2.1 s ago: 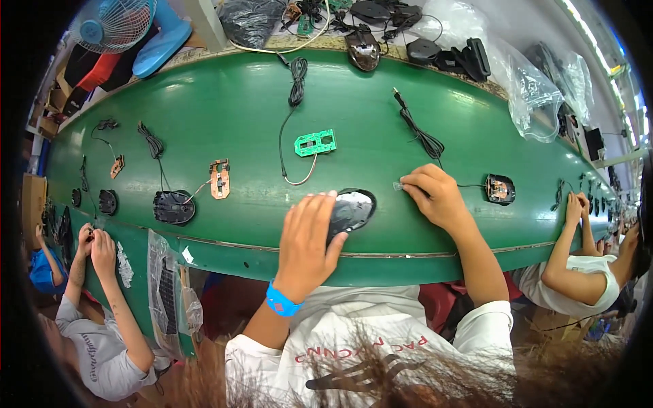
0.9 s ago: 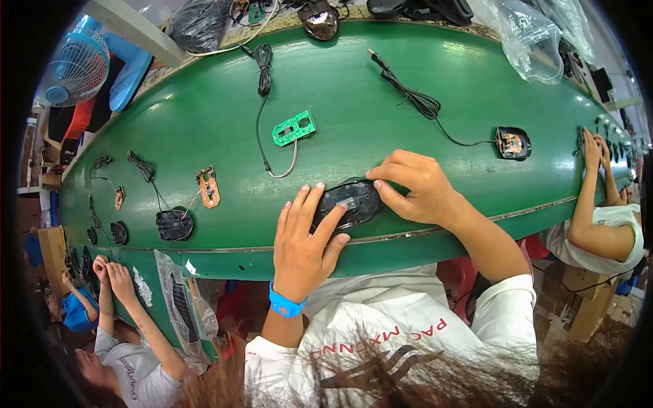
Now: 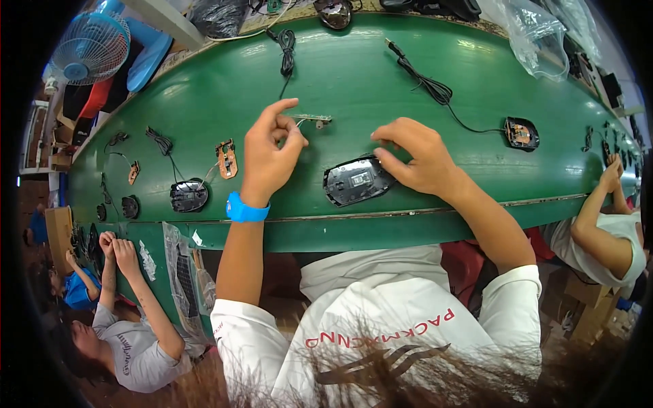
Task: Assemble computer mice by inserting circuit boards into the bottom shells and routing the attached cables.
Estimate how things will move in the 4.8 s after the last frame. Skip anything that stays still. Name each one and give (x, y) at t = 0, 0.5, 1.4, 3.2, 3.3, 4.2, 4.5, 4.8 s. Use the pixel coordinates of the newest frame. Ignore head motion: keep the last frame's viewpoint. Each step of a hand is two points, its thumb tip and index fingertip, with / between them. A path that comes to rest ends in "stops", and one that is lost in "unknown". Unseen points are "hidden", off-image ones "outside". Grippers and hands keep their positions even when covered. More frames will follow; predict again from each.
mouse circuit board with black USB cable: (314, 119) (328, 155) (311, 220) (401, 176) (401, 176) (395, 190) (397, 169) (401, 168)
left hand: (299, 131)/(297, 103) (310, 175)/(318, 154) (324, 177)/(346, 210) (331, 196)/(334, 191) (331, 195)/(333, 191) (330, 188)/(327, 188) (332, 192)/(329, 193) (332, 189)/(333, 187)
right hand: (377, 153)/(371, 135) (325, 177)/(324, 144) (332, 213)/(322, 206) (408, 192)/(413, 185) (408, 192)/(413, 186) (405, 212)/(408, 206) (409, 187)/(410, 183) (412, 184)/(411, 180)

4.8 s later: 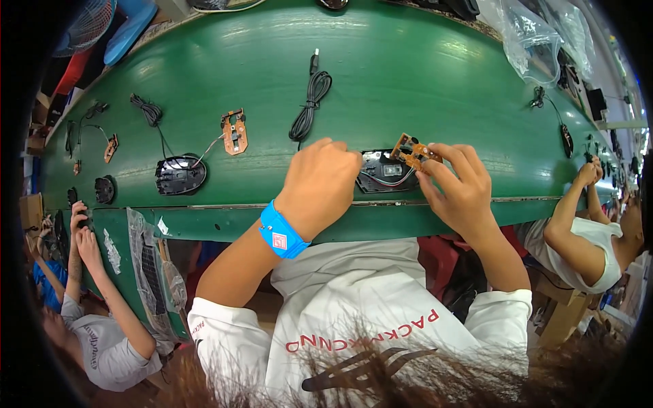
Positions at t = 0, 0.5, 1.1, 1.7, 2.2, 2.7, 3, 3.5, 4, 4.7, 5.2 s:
black mouse bottom shell: (384, 171) (379, 171) (389, 170) (392, 174) (391, 176) (389, 174) (391, 174) (391, 174) (393, 172) (395, 166) (400, 112)
mouse circuit board with black USB cable: (415, 154) (403, 157) (391, 168) (387, 174) (386, 174) (389, 173) (390, 173) (391, 174) (391, 173) (391, 166) (391, 111)
left hand: (341, 174)/(343, 172) (359, 207)/(372, 184) (360, 212)/(375, 183) (344, 218)/(369, 194) (348, 213)/(375, 190) (349, 201)/(378, 183) (350, 202)/(377, 184) (351, 202)/(378, 185) (349, 201)/(378, 184) (363, 185)/(381, 174) (372, 138)/(386, 117)
right hand: (423, 172)/(427, 166) (413, 177)/(413, 164) (411, 184)/(400, 171) (412, 193)/(392, 178) (407, 205)/(389, 180) (416, 203)/(406, 183) (415, 204)/(406, 182) (417, 204)/(403, 180) (410, 217)/(402, 195) (415, 208)/(406, 187) (436, 180)/(438, 151)

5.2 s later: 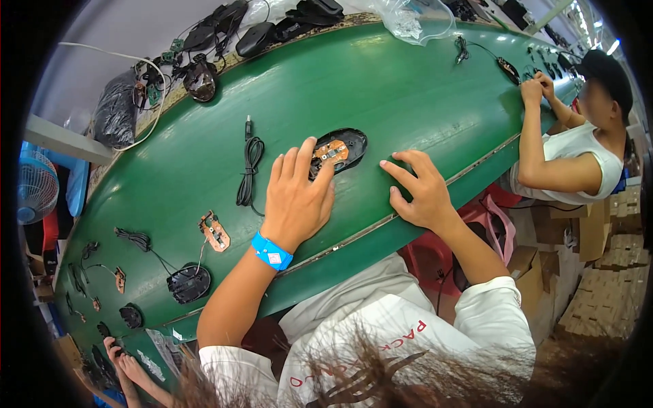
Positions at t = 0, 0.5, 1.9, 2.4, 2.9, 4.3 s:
left hand: (327, 184)/(329, 162) (343, 211)/(345, 187) (326, 196)/(335, 166) (325, 195)/(336, 163) (328, 197)/(337, 165) (378, 271)/(410, 247)
right hand: (398, 189)/(387, 165) (396, 190)/(387, 167) (359, 180)/(354, 164) (362, 179)/(352, 161) (363, 174)/(356, 159) (406, 76)/(404, 65)

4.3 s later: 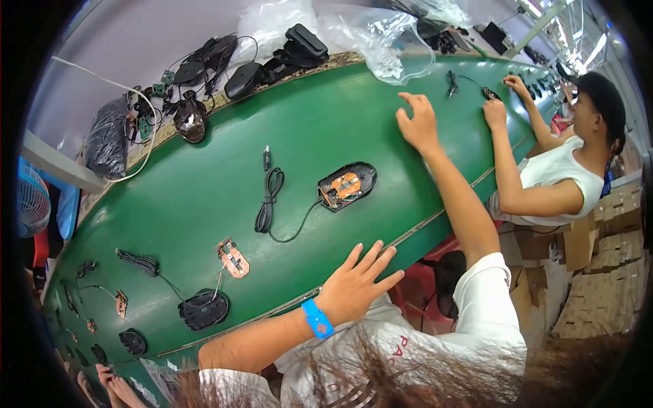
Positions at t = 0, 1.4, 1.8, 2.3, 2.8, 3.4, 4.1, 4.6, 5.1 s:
black mouse bottom shell: (204, 309) (204, 309) (232, 293) (246, 283) (244, 280) (253, 273) (248, 282) stops
mouse circuit board with black USB cable: (233, 258) (233, 258) (233, 258) (233, 258) (233, 258) (268, 238) (272, 227) stops
small clear plastic lens: hidden hidden (306, 242) (263, 264) (254, 260) (258, 262) hidden hidden hidden
left hand: (373, 291)/(402, 271) (212, 315)/(191, 300) (239, 309)/(215, 288) (258, 294)/(237, 269) (255, 294)/(233, 269) (262, 293)/(250, 275) (256, 289)/(234, 265) stops
right hand: (402, 109)/(401, 97) (417, 61)/(408, 53) (304, 252)/(297, 246) (269, 275)/(259, 275) (264, 268)/(253, 267) (280, 225)/(268, 224) (263, 274)/(255, 270) (264, 266)/(266, 262) (259, 264)/(264, 257)

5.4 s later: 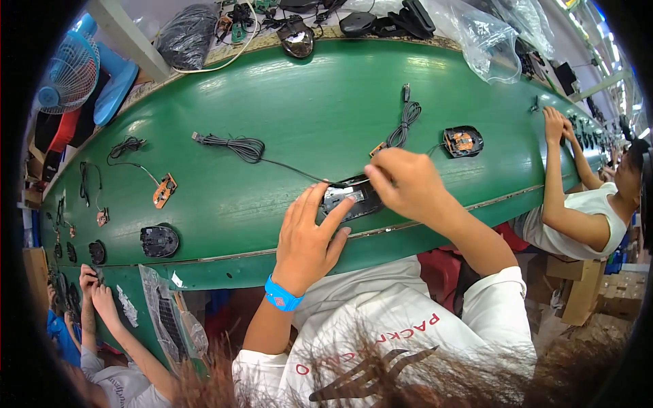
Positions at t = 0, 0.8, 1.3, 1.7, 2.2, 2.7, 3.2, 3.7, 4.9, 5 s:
black mouse bottom shell: (352, 198) (363, 198) (365, 192) stops
mouse circuit board with black USB cable: (380, 152) (387, 164) (392, 152) (367, 169) (369, 190) (373, 189) (373, 189) (376, 181) (367, 187) (367, 187)
left hand: (342, 230)/(348, 196) (328, 196)/(334, 178) (327, 183)/(332, 174) (311, 201)/(315, 194) (322, 203)/(324, 199) (328, 204)/(330, 200) (324, 200)/(326, 198) (325, 204)/(327, 202) (348, 232)/(359, 203) (348, 232)/(359, 203)
right hand: (367, 174)/(372, 170) (395, 182)/(403, 168) (401, 167)/(402, 151) (388, 188)/(382, 167) (387, 206)/(380, 185) (389, 206)/(383, 183) (389, 206)/(381, 183) (395, 199)/(386, 177) (390, 205)/(373, 194) (390, 205)/(373, 193)

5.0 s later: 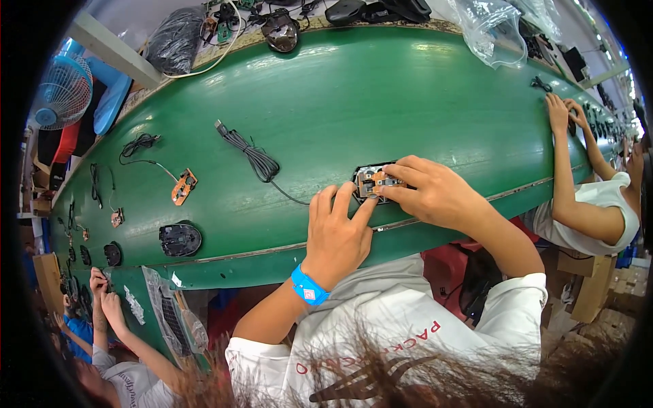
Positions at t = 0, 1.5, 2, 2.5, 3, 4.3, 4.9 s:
black mouse bottom shell: (380, 184) (379, 184) (393, 182) (394, 181) (396, 180) (404, 178) (409, 176)
mouse circuit board with black USB cable: (377, 182) (378, 180) (390, 184) (395, 186) (396, 185) (402, 184) (407, 183)
left hand: (360, 225)/(370, 197) (352, 217)/(377, 192) (353, 211)/(382, 191) (356, 215)/(383, 193) (358, 216)/(386, 194) (376, 210)/(394, 191) (382, 210)/(398, 191)
right hand: (401, 199)/(384, 188) (407, 212)/(384, 190) (427, 207)/(410, 191) (424, 211)/(413, 192) (422, 212)/(411, 188) (419, 220)/(412, 197) (428, 205)/(423, 190)

